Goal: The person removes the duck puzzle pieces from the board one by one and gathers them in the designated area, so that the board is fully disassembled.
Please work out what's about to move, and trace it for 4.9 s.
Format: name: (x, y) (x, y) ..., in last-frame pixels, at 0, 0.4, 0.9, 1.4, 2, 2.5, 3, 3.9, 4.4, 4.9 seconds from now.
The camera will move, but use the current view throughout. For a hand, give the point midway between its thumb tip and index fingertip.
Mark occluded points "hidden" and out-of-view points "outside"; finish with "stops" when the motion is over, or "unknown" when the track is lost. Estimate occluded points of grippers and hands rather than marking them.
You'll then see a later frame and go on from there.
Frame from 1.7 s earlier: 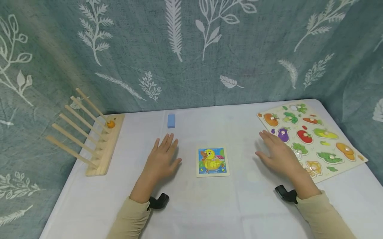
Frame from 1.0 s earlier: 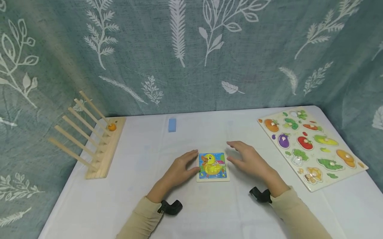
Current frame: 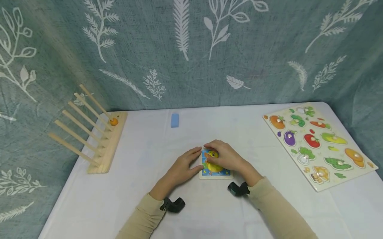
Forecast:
blue puzzle piece with orange beak: (206, 153) (206, 153) (207, 154) (207, 154) (207, 154) (210, 151) (230, 139) (237, 134) stops
right hand: (198, 151) (197, 152) (197, 153) (199, 150) (200, 149) (202, 145) (222, 134) (228, 130) stops

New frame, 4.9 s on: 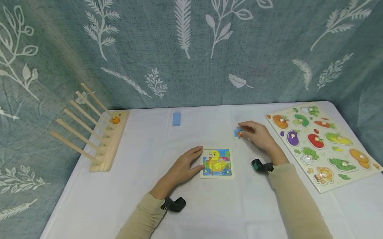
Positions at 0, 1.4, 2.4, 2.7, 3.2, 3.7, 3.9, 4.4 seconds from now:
right hand: (230, 128) (205, 152) stops

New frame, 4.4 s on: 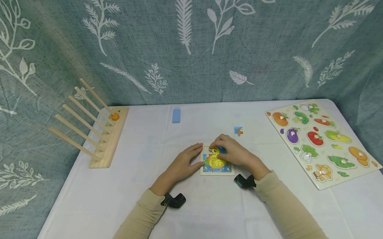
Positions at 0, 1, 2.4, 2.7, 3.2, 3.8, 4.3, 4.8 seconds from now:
puzzle piece with duck head: (215, 151) (215, 151) (216, 148) (216, 146) (216, 148) (215, 150) (217, 146) (239, 133)
right hand: (205, 151) (206, 149) (206, 147) (206, 145) (206, 147) (205, 150) (208, 144) (229, 131)

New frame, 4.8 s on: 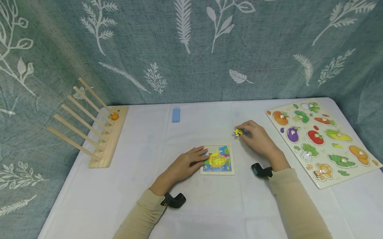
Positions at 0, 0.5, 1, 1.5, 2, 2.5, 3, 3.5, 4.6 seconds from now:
puzzle piece with duck head: (239, 132) (251, 130) stops
blue and green corner puzzle piece: (225, 151) (225, 151) (225, 151) (225, 151) (225, 151) (225, 151) (224, 151) (226, 148) (263, 130)
right hand: (229, 131) (240, 128) (239, 128) (232, 130) (217, 142) (214, 150) (214, 151) (216, 148) (253, 129)

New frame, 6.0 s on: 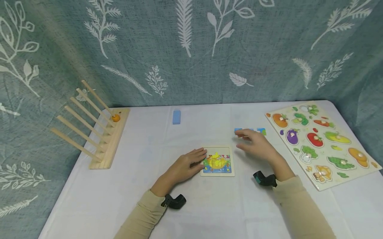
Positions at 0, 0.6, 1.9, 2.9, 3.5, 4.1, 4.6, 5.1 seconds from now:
blue and yellow edge puzzle piece: (209, 161) (209, 161) (209, 160) (208, 159) (209, 155) (238, 140) (241, 143) (241, 143)
right hand: (227, 138) (203, 156) (200, 160) (200, 158) (202, 152) (229, 139) (232, 142) (231, 142)

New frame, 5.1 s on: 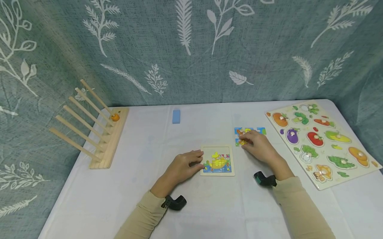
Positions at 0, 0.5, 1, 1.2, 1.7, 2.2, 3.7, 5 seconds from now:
yellow duck body puzzle piece: (217, 159) (217, 159) (217, 159) (217, 159) (217, 159) (216, 158) (214, 158) (252, 143)
right hand: (231, 141) (224, 143) (210, 154) (208, 156) (207, 158) (207, 158) (207, 154) (244, 140)

